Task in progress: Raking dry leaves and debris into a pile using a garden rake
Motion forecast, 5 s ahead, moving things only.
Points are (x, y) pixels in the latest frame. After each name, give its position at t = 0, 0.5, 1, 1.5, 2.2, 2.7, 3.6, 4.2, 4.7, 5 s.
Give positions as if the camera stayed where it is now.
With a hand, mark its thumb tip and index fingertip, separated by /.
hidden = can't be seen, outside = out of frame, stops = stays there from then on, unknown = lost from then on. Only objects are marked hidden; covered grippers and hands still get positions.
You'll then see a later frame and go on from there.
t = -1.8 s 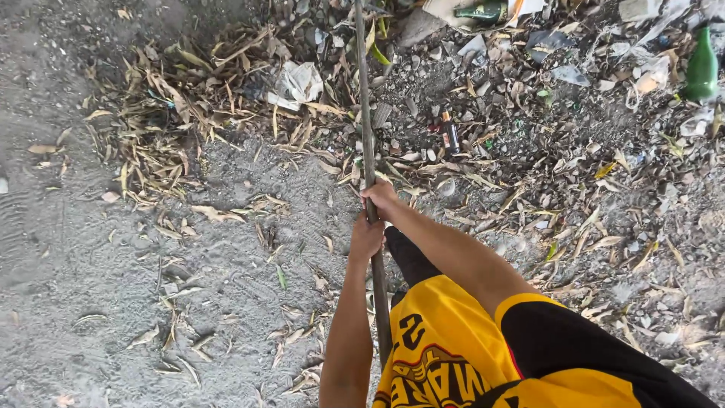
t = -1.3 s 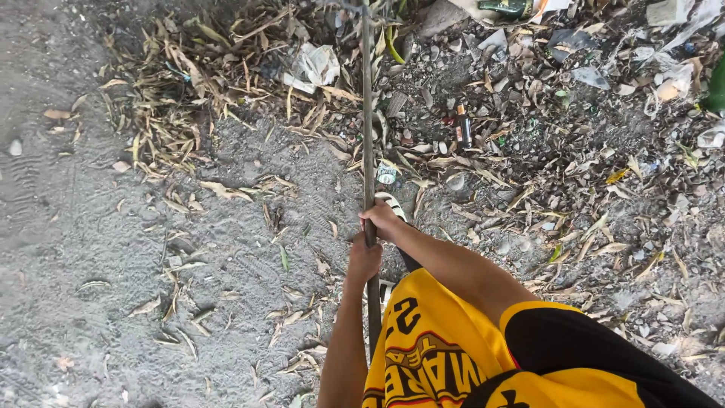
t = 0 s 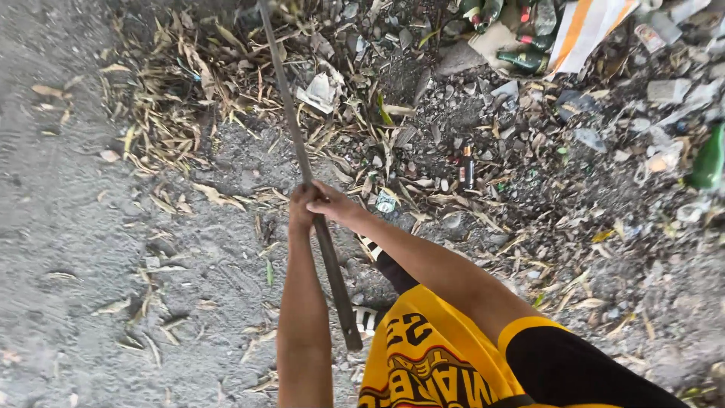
long-handled garden rake: (294, 130) (284, 166) (235, 143) (146, 133) (114, 98) (88, 83) (154, 136) (200, 216) (148, 225) (99, 183)
pile of dry leaves: (193, 74) (169, 86) (123, 84) (93, 73) (56, 56) (63, 21) (99, 68) (129, 118) (88, 131) (89, 109)
left hand: (322, 187)/(323, 195) (324, 262)/(320, 263) (275, 240)/(273, 239) (180, 177)/(183, 176) (150, 164)/(155, 164) (123, 115)/(134, 118) (182, 162)/(185, 165) (225, 249)/(232, 248) (192, 272)/(193, 273) (134, 206)/(140, 208)
right hand: (298, 204)/(307, 182) (289, 234)/(299, 222) (241, 207)/(250, 205) (160, 172)/(171, 161) (135, 154)/(141, 154) (93, 101)/(118, 99) (159, 173)/(189, 167) (221, 246)/(235, 241) (189, 263)/(186, 255) (125, 210)/(140, 200)

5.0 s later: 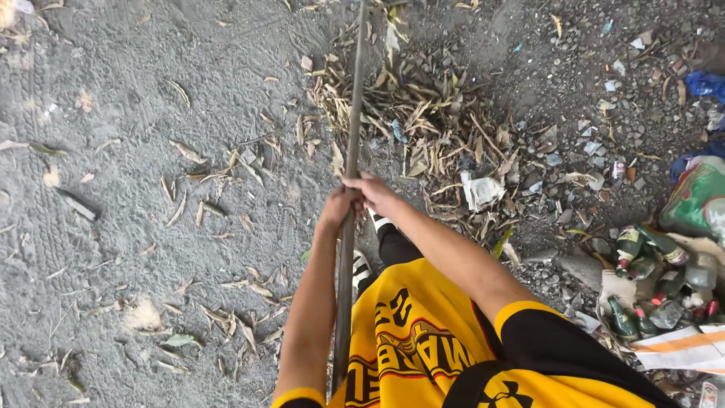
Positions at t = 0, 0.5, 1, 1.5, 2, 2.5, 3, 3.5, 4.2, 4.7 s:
long-handled garden rake: (352, 153) (353, 143) (309, 55) (282, 39) (320, 111) (341, 164) (338, 246) (327, 296) (393, 200) (395, 190)
pile of dry leaves: (408, 113) (411, 80) (384, 54) (370, 31) (391, 77) (394, 92) (391, 153) (393, 198) (431, 144) (439, 121)
left hand: (362, 198)/(361, 200) (361, 211)/(359, 209) (318, 102)/(317, 100) (292, 90)/(290, 91) (328, 157)/(327, 161) (355, 218)/(354, 223) (353, 306)/(353, 312) (341, 391)/(334, 387) (398, 248)/(397, 248) (393, 272)/(394, 278)
right hand: (343, 182)/(349, 176) (338, 158)/(342, 166) (302, 82)/(305, 87) (295, 65)/(300, 66) (310, 136)/(317, 140) (331, 187)/(337, 187) (330, 259)/(337, 257) (323, 322)/(325, 323) (376, 232)/(385, 214) (373, 234)/(384, 229)

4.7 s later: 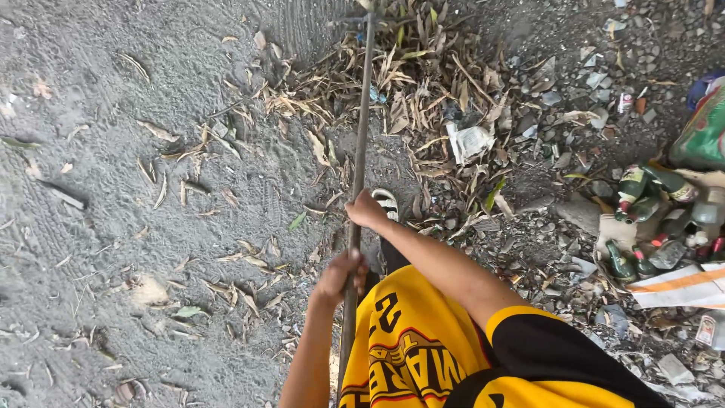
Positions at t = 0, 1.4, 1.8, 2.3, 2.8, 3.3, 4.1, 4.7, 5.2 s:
long-handled garden rake: (360, 159) (332, 312) (388, 238) (408, 200) (411, 214) (423, 187) (422, 209) (369, 232) (335, 295)
pile of dry leaves: (402, 74) (357, 221) (380, 193) (402, 150) (410, 148) (408, 140) (417, 157) (398, 172) (360, 220)
left hand: (359, 251)/(361, 256) (330, 399)/(328, 397) (382, 301)/(375, 315) (398, 271)/(396, 271) (391, 334)/(393, 327) (412, 263)/(406, 264) (387, 334)/(390, 326) (362, 328)/(358, 323) (329, 388)/(320, 389)
right hand: (344, 208)/(358, 199) (319, 345)/(322, 330) (362, 275)/(371, 250) (381, 232)/(384, 227) (382, 257)/(384, 256) (397, 218)/(397, 217) (382, 253)/(386, 251) (343, 283)/(348, 277) (315, 337)/(320, 331)

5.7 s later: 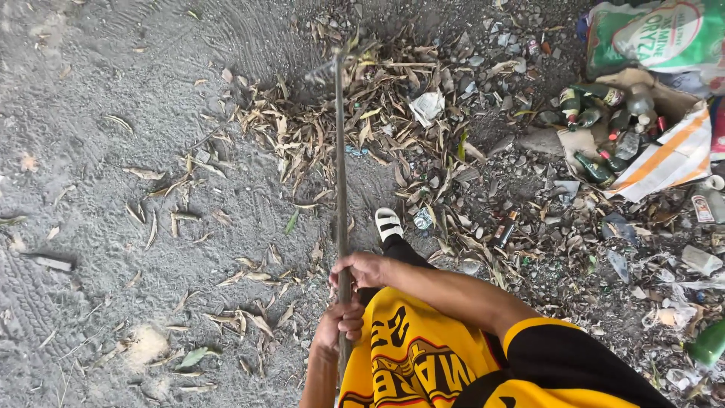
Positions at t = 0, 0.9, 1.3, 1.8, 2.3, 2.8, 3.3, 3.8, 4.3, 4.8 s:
long-handled garden rake: (342, 198) (397, 165) (389, 191) (375, 201) (393, 134) (398, 125) (386, 160) (379, 227) (385, 276) (394, 233)
pile of dry leaves: (346, 108) (363, 94) (354, 113) (352, 120) (357, 95) (379, 68) (373, 87) (351, 136) (355, 175) (369, 158)
crumpled white wrapper: (427, 108) (427, 108) (427, 108) (427, 108) (427, 108) (427, 108) (427, 108) (427, 108) (442, 192) (447, 176)
left hand: (356, 303)/(352, 304) (401, 219)/(395, 221) (392, 248)/(385, 253) (375, 296)/(368, 297) (398, 191)/(391, 192) (402, 188)/(395, 189) (389, 214)/(385, 221) (378, 305)/(375, 314) (376, 384)/(365, 383) (383, 334)/(376, 334)
right hand: (332, 271)/(335, 272) (374, 206)/(389, 204) (371, 211)/(389, 207) (357, 215)/(360, 213) (373, 157)/(375, 161) (374, 163)/(374, 168) (366, 198)/(377, 194) (362, 269)/(368, 267) (358, 323)/(362, 321) (362, 280)/(366, 285)

